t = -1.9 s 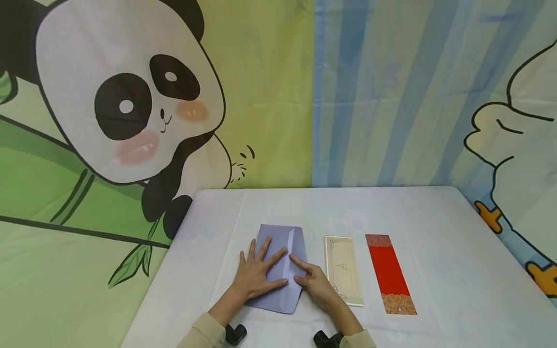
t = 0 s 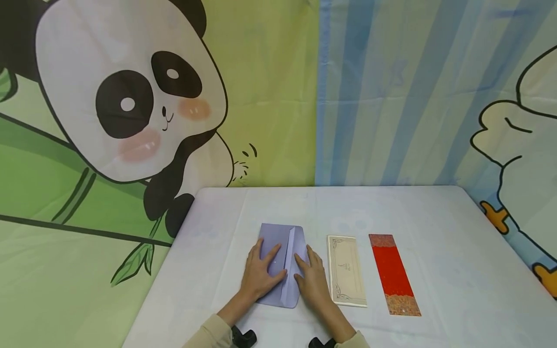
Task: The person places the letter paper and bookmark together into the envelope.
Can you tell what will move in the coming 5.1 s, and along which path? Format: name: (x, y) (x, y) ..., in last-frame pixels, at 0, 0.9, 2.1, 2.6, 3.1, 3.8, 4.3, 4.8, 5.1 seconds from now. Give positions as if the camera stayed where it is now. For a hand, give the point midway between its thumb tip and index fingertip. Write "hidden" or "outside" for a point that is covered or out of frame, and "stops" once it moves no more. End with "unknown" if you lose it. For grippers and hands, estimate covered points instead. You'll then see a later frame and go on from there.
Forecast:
cream folded letter paper: (346, 270) (346, 270) (346, 270) (346, 270) (344, 270) (345, 270) (345, 270) (335, 266) (312, 266)
right hand: (293, 266) (294, 267) (341, 261) unknown

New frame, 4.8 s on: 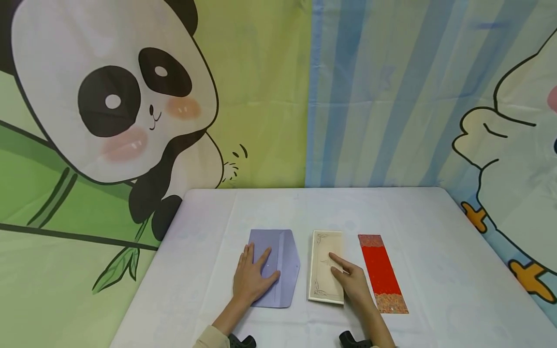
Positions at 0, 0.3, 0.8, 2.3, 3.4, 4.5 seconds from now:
cream folded letter paper: (326, 267) (304, 267) (299, 267) (289, 269) stops
right hand: (328, 263) (307, 263) (300, 264) (291, 265) (290, 265) (286, 267)

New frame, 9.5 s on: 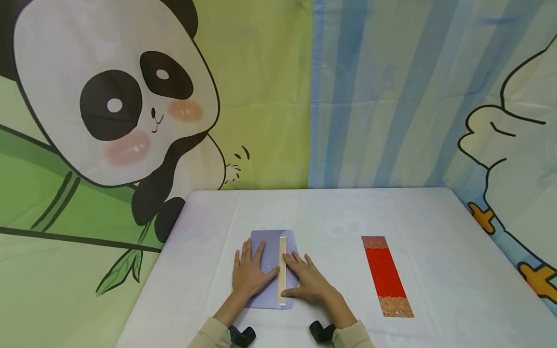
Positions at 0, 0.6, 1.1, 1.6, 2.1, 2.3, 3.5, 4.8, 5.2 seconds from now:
right hand: (281, 276) (279, 275) (277, 275) (279, 276) (279, 277) (278, 277) (276, 275) (275, 276) (291, 263)

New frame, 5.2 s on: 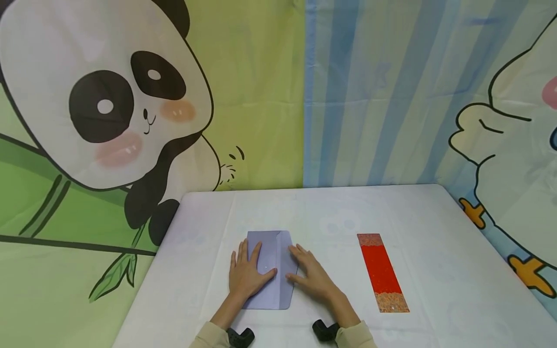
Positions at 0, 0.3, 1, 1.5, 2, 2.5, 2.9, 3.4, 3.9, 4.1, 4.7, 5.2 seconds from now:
red bookmark with gold ends: (382, 271) (382, 271) (380, 271) (380, 271) (379, 271) (378, 270) (379, 270) (376, 270) (379, 270) (377, 271) (350, 270) (317, 265)
right hand: (287, 263) (335, 251) (374, 265) (375, 265) (373, 264) (373, 265) (373, 265) (372, 267) (378, 264) (380, 263) (355, 264) (324, 259)

